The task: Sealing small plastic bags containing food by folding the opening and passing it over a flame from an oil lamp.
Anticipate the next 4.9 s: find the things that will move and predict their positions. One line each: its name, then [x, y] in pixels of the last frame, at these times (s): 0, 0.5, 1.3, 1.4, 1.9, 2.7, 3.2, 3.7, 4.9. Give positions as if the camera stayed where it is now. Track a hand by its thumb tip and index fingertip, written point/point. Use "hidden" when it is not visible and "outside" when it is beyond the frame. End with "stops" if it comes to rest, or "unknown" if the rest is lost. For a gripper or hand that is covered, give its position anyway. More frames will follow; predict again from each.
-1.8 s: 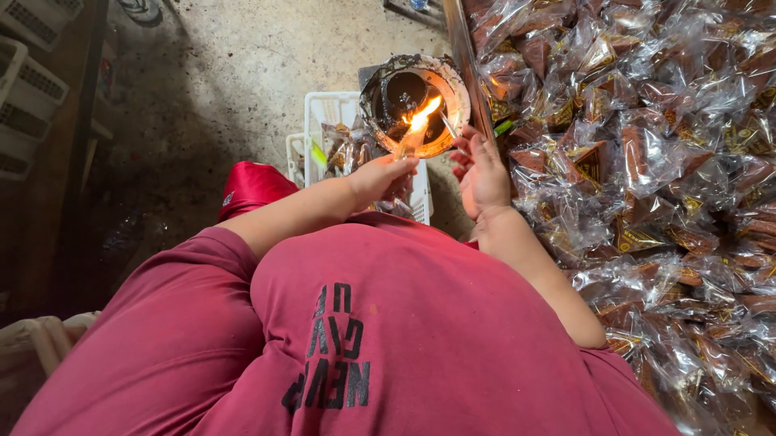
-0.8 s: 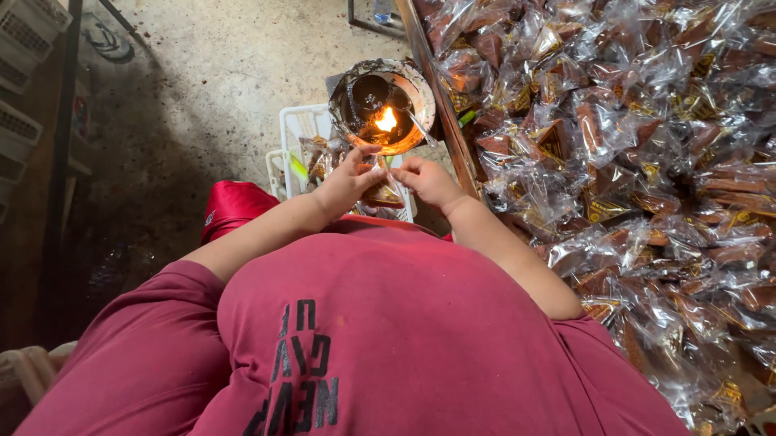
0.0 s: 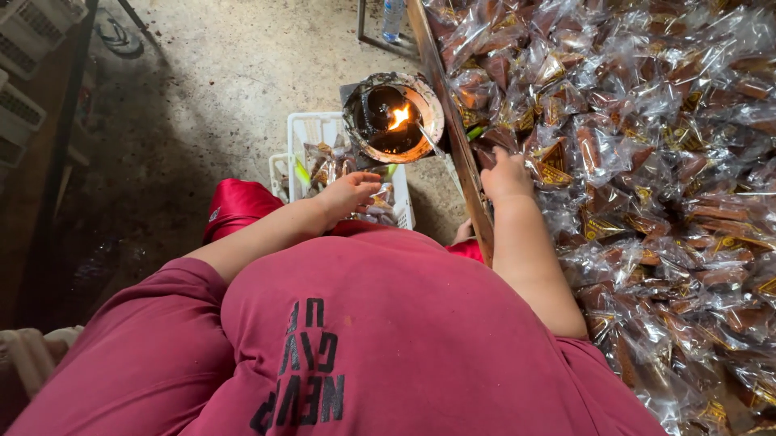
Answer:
clear bag of brown food: [495, 145] [469, 132] [383, 185] [386, 188] [395, 187] [400, 175] [386, 192] hidden hidden
clear bag of brown food: hidden hidden hidden hidden hidden hidden [539, 146] [534, 146] [381, 185]
left hand: [379, 186]/[376, 178] [383, 179]/[373, 155] [375, 171]/[369, 173] [376, 177]/[368, 160] [397, 210]/[398, 195] [398, 192]/[400, 193] [389, 182]/[389, 176] [373, 189]/[370, 182] [378, 174]/[375, 173]
right hand: [481, 172]/[492, 151] [478, 136]/[481, 153] [408, 173]/[411, 178] [410, 172]/[411, 181] [427, 156]/[424, 149] [413, 166]/[410, 167] [410, 165]/[414, 171] [508, 174]/[512, 158] [394, 191]/[396, 181]

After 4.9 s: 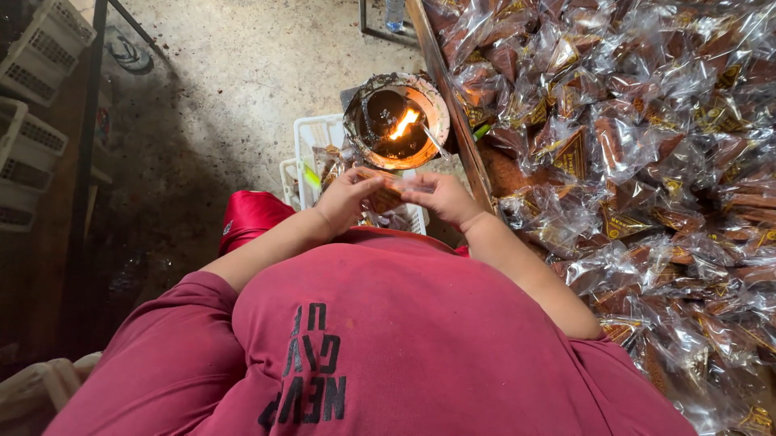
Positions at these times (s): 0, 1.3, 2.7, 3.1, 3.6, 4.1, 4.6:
clear bag of brown food: [386, 194] [407, 192] hidden hidden hidden hidden hidden
clear bag of brown food: [514, 140] [514, 140] [384, 187] [381, 178] [389, 188] [391, 193] [387, 179]
left hand: [384, 178]/[381, 177] [403, 204]/[402, 182] [398, 202]/[394, 178] [384, 180]/[380, 168] [379, 172]/[384, 181] [393, 203]/[389, 176] [390, 189]/[380, 168]
right hand: [402, 196]/[403, 184] [425, 168]/[424, 170] [407, 198]/[409, 180] [410, 189]/[411, 185] [409, 173]/[410, 176] [410, 172]/[405, 196] [412, 175]/[414, 182]

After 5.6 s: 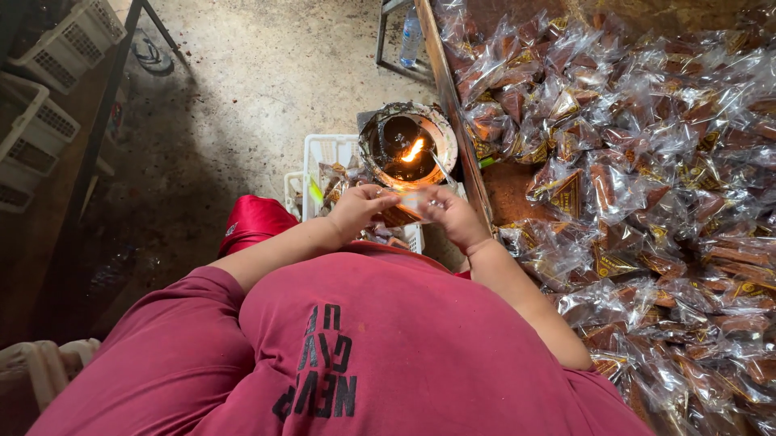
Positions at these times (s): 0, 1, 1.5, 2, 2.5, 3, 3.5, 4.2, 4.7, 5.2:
clear bag of brown food: [401, 210] [407, 187] [409, 184] [414, 225] [402, 216] [407, 216] [407, 213] [401, 180] [401, 209] hidden
left hand: [398, 202]/[394, 201] [406, 206]/[404, 214] [407, 204]/[404, 215] [409, 212]/[414, 202] [395, 211]/[394, 200] [405, 237]/[410, 202] [405, 235]/[403, 220] [404, 199]/[401, 207] [406, 209]/[402, 194] [388, 211]/[375, 197]
right hand: [416, 202]/[416, 190] [479, 174]/[472, 172] [445, 189]/[435, 180] [419, 202]/[419, 207] [497, 173]/[502, 163] [416, 205]/[420, 213] [436, 196]/[428, 205] [456, 181]/[452, 178] [416, 206]/[416, 211] [543, 192]/[581, 174]

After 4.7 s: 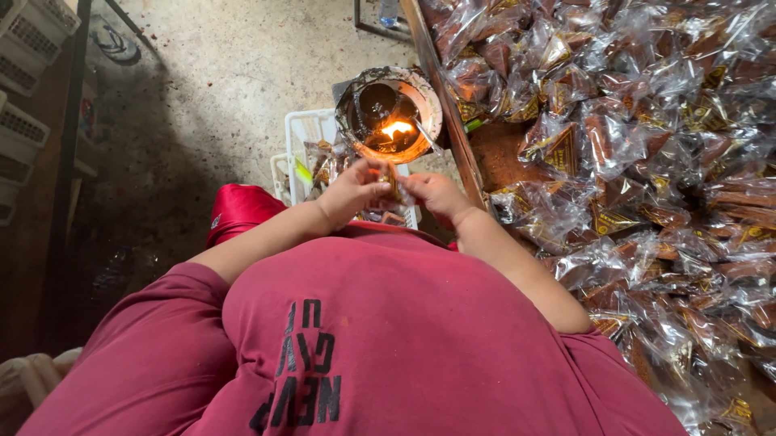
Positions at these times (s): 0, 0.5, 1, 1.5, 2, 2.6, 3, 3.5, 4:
clear bag of brown food: [553, 145] [554, 140] [493, 146] [380, 195] [376, 192] [393, 202] [394, 197] [402, 183] [383, 151]
left hand: [393, 185]/[387, 170] [377, 189]/[363, 175] [385, 186]/[372, 157] [388, 198]/[383, 175] [378, 178]/[372, 168] [377, 188]/[371, 190] [394, 211]/[394, 179] [403, 207]/[397, 191] [388, 165]/[386, 177]
right hand: [404, 180]/[405, 186] [538, 151]/[577, 128] [465, 139]/[481, 137] [401, 185]/[412, 145] [407, 172]/[410, 177] [407, 171]/[401, 155] [404, 179]/[407, 185] [440, 148]/[436, 149] [446, 144]/[441, 143]

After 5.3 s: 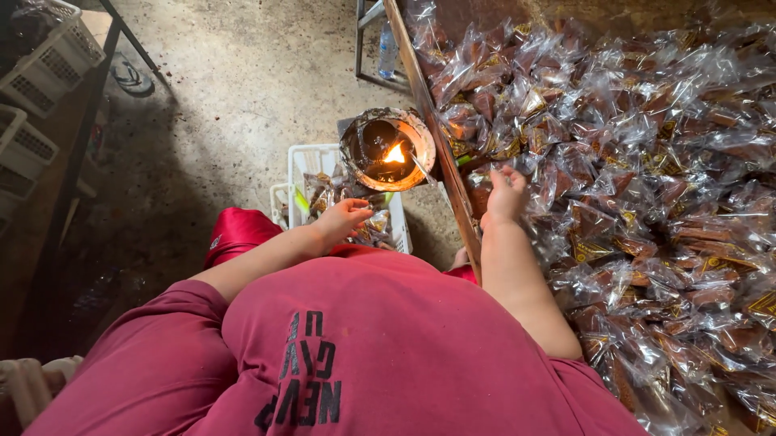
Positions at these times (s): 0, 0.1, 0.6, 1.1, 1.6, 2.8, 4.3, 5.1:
clear bag of brown food: [495, 178] [494, 178] [479, 182] [376, 203] [375, 207] [379, 223] [393, 206] [380, 195]
left hand: [372, 212]/[366, 204] [370, 213]/[364, 205] [366, 213]/[363, 206] [369, 195]/[370, 189] [376, 206]/[370, 194] [377, 196]/[389, 207] [403, 227]/[397, 212] [389, 189]/[383, 202]
right hand: [489, 172]/[501, 170] [498, 169]/[512, 161] [464, 188]/[483, 186] [398, 196]/[400, 180] [395, 206]/[396, 203] [391, 211]/[379, 212] [423, 180]/[425, 186] [438, 172]/[430, 171]

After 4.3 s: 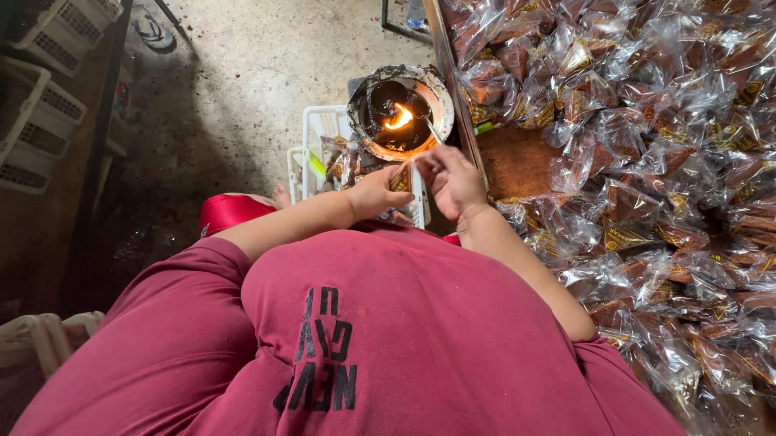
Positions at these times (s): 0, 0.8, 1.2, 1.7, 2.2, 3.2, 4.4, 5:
clear bag of brown food: [401, 176] [390, 163] [407, 173] [391, 192] hidden hidden hidden hidden
clear bag of brown food: [577, 163] [577, 163] [577, 163] [577, 163] [566, 155] [380, 182] [409, 176] [367, 187]
left hand: [414, 198]/[409, 181] [400, 156]/[394, 170] [412, 176]/[407, 190] [390, 182]/[392, 164] [359, 170]/[352, 151] [378, 168]/[372, 166] [403, 200]/[405, 179] [359, 174]/[339, 168]
right hand: [436, 147]/[438, 154] [454, 138]/[447, 136] [429, 147]/[426, 148] [406, 171]/[408, 175] [576, 150]/[579, 141] [405, 171]/[410, 175] [414, 158]/[415, 161] [440, 148]/[448, 136]

